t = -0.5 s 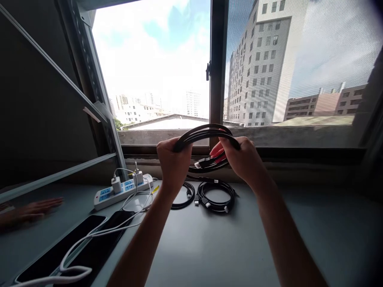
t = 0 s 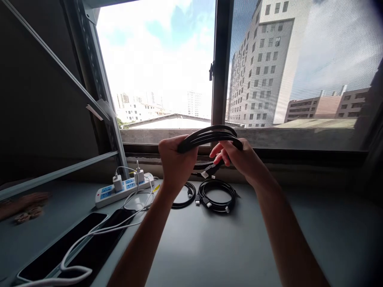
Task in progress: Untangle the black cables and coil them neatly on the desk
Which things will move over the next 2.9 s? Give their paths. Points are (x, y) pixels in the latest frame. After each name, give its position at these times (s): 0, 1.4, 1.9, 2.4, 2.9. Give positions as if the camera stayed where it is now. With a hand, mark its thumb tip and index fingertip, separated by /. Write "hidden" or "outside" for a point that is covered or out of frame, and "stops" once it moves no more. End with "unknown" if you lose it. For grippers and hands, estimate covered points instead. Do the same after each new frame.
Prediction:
black HDMI cable: (209, 150) (209, 161) (213, 161) (216, 180) (219, 195)
left hand: (196, 140)/(184, 158) (205, 137)/(201, 148) (202, 137)/(204, 149) (208, 172)/(207, 172) (207, 185)/(206, 183)
right hand: (216, 137)/(213, 159) (216, 137)/(221, 153) (215, 145)/(213, 131) (222, 168)/(219, 162) (223, 180)/(225, 180)

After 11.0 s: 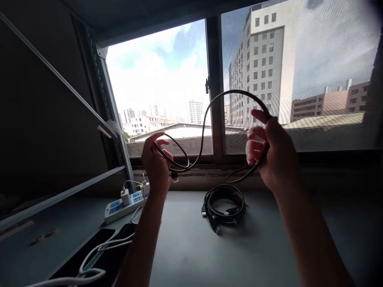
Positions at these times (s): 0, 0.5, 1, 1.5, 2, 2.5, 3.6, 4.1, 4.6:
black HDMI cable: (206, 140) (231, 139) (242, 149) (223, 181) (218, 179) (222, 180) (230, 186) (227, 189) (230, 194)
left hand: (161, 144)/(165, 136) (183, 149)/(181, 144) (194, 151)/(193, 161) (211, 160)/(203, 172) (203, 154)/(202, 155) (204, 156)/(205, 157) (198, 150)/(199, 145) (197, 146)/(195, 161) (197, 147)/(201, 166)
right hand: (268, 116)/(249, 114) (337, 101)/(315, 95) (348, 106)/(317, 107) (232, 141)/(225, 136) (211, 176)/(215, 141) (211, 161)/(218, 142) (222, 155)/(220, 144) (220, 155)/(223, 154) (215, 159)/(211, 161)

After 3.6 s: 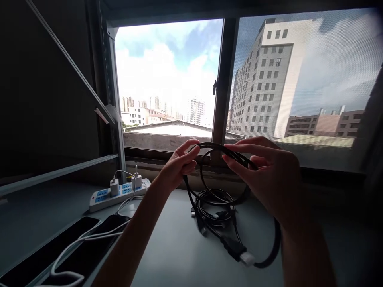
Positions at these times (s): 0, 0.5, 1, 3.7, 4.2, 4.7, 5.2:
black HDMI cable: (229, 190) (227, 193) (230, 198) (245, 175) (227, 186) (233, 189) (234, 186)
left hand: (201, 149)/(202, 144) (202, 145)/(197, 160) (203, 145)/(202, 166) (201, 161)/(198, 163) (195, 159)/(205, 154) (206, 167)/(208, 151) (216, 165)/(213, 183)
right hand: (225, 157)/(225, 146) (225, 157)/(227, 157) (220, 160)/(215, 162) unknown

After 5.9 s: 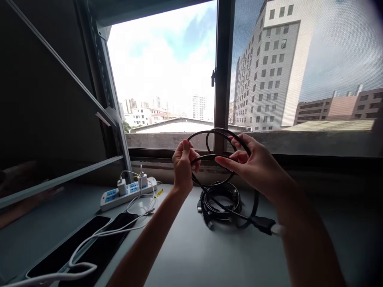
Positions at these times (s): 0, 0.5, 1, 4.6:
black HDMI cable: (223, 167) (220, 154) (245, 164) (236, 168)
left hand: (188, 139)/(192, 150) (156, 130)/(166, 139) (163, 133)/(154, 158) (206, 163)/(191, 137)
right hand: (213, 158)/(224, 142) (242, 156)/(262, 147) (275, 157)/(292, 149) (332, 117)/(324, 118)

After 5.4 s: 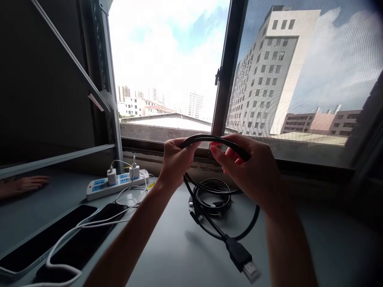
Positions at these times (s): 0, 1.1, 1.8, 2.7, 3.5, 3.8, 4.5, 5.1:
black HDMI cable: (220, 183) (238, 138) (210, 145) (209, 151) (209, 154) (208, 155) (200, 159) (211, 172)
left hand: (202, 140)/(190, 159) (217, 162)/(223, 167) (195, 156)/(188, 143) (213, 152)/(207, 139) (203, 139)/(197, 141) (197, 137)/(187, 150) (191, 130)/(186, 144) (205, 170)/(204, 171)
right hand: (211, 152)/(215, 150) (269, 129)/(280, 160) (232, 131)/(240, 145) (223, 138)/(228, 128) (218, 144)/(224, 168) (215, 145)/(212, 156) (226, 156)/(211, 128) (224, 162)/(219, 155)

